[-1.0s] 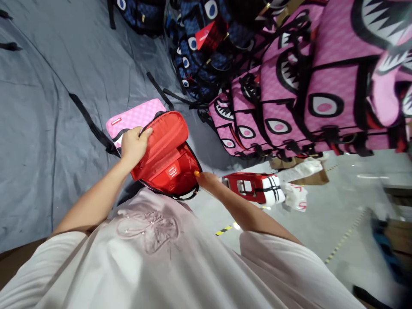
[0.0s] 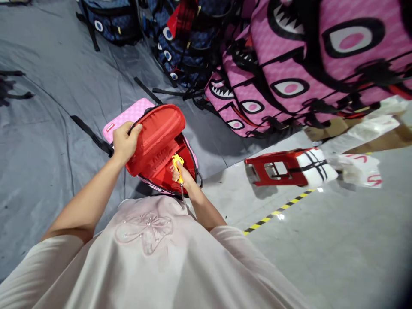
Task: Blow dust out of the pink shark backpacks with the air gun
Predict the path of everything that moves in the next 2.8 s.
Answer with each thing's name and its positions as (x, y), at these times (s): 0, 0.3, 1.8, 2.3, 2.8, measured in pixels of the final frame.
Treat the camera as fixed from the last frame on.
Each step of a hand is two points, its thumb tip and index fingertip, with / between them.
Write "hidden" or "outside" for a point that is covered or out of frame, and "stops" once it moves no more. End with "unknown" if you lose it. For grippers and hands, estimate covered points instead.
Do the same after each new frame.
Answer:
yellow air gun: (178, 163) (178, 164) (184, 142) (176, 143) (207, 144)
left hand: (138, 128)/(134, 136) (142, 125)/(138, 133) (175, 182)/(174, 180) (194, 185)/(187, 183) (129, 181)/(131, 183)
right hand: (176, 162)/(174, 172) (178, 160)/(177, 170) (180, 154)/(190, 145) (174, 150)/(182, 144) (203, 149)/(213, 152)

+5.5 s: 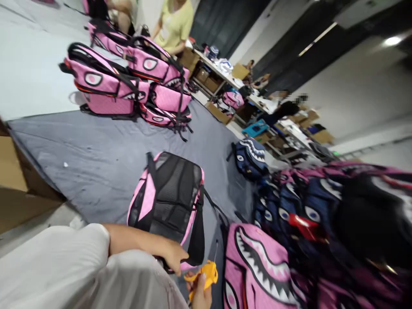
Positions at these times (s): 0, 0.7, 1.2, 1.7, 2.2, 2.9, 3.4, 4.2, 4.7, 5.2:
yellow air gun: hidden (256, 293) (202, 268) (229, 253) (268, 299) outside outside (178, 292) (180, 301) (183, 307)
pink shark backpack: hidden (198, 245) (198, 244) (196, 245) (198, 240) (202, 239) (206, 239) (202, 231) (207, 233) (208, 233)

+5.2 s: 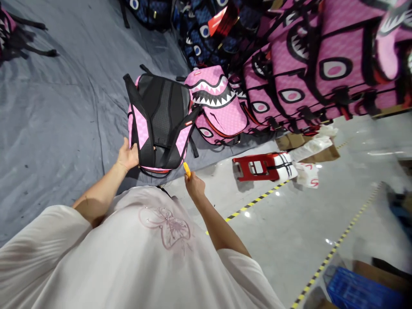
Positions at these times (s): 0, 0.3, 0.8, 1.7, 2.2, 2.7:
yellow air gun: (187, 169) (183, 197) (160, 183) (160, 193) (186, 201) (196, 170)
pink shark backpack: (160, 123) (159, 123) (154, 124) (162, 123) (161, 121) (161, 114)
left hand: (124, 135)/(146, 140) (128, 137)/(145, 141) (143, 140)/(152, 144) (141, 145)/(141, 135) (160, 162)/(164, 152) (161, 166)/(158, 171)
right hand: (186, 176)/(190, 177) (182, 201)/(184, 203) (166, 188)/(167, 192) (161, 192)/(169, 202) (183, 201)/(188, 209) (195, 175)/(189, 182)

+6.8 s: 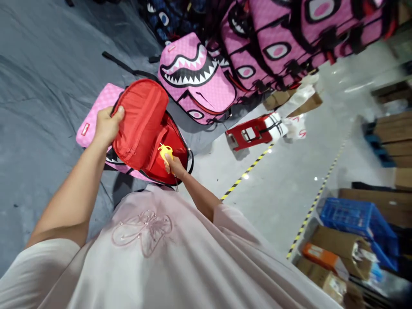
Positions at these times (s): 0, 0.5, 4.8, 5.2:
yellow air gun: (165, 153) (164, 158) (188, 124) (194, 127)
pink shark backpack: (134, 134) (139, 133) (231, 67) (231, 67)
pink shark backpack: hidden (48, 114) (68, 99) (143, 138)
left hand: (123, 111)/(116, 120) (125, 106)/(118, 115) (87, 92)/(91, 109) (55, 163)/(63, 165)
right hand: (164, 151)/(165, 162) (163, 156)/(168, 166) (188, 129)/(187, 138) (198, 128)/(193, 139)

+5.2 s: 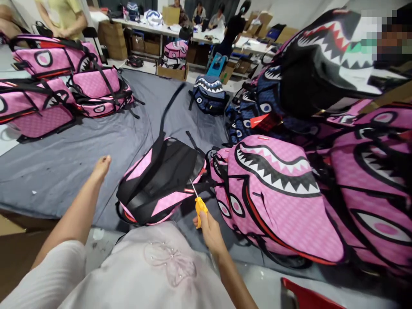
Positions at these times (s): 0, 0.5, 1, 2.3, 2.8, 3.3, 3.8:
yellow air gun: (201, 208) (192, 191) (168, 185) (227, 220) (221, 185) (211, 200) (222, 215)
left hand: (111, 155)/(113, 158) (134, 185)/(133, 179) (130, 188)/(139, 193) (156, 196)/(164, 200) (167, 201)/(165, 190) (183, 223)/(186, 209) (179, 212)/(182, 200)
right hand: (201, 211)/(194, 219) (193, 189)/(192, 196) (166, 186)/(174, 194) (226, 216)/(238, 234) (218, 190)/(225, 195) (208, 195)/(202, 202) (220, 213)/(217, 223)

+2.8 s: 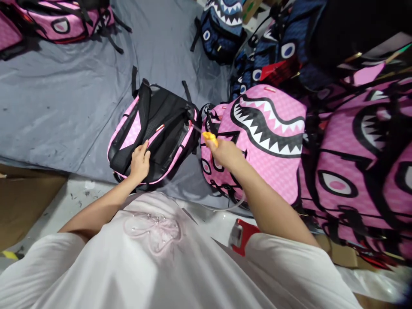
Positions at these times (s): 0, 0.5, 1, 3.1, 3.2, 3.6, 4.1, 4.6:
yellow air gun: (209, 137) (196, 154) (203, 168) hidden (192, 183) (197, 178) (168, 155) (206, 166)
left hand: (149, 152)/(149, 141) (164, 172)/(169, 160) (162, 163)/(166, 153) (200, 109)/(197, 106) (204, 105)/(198, 103) (196, 97)/(187, 100) (183, 130)/(179, 138) (163, 127)/(162, 136)
right hand: (204, 141)/(211, 149) (194, 149)/(187, 156) (202, 165)/(198, 174) unknown

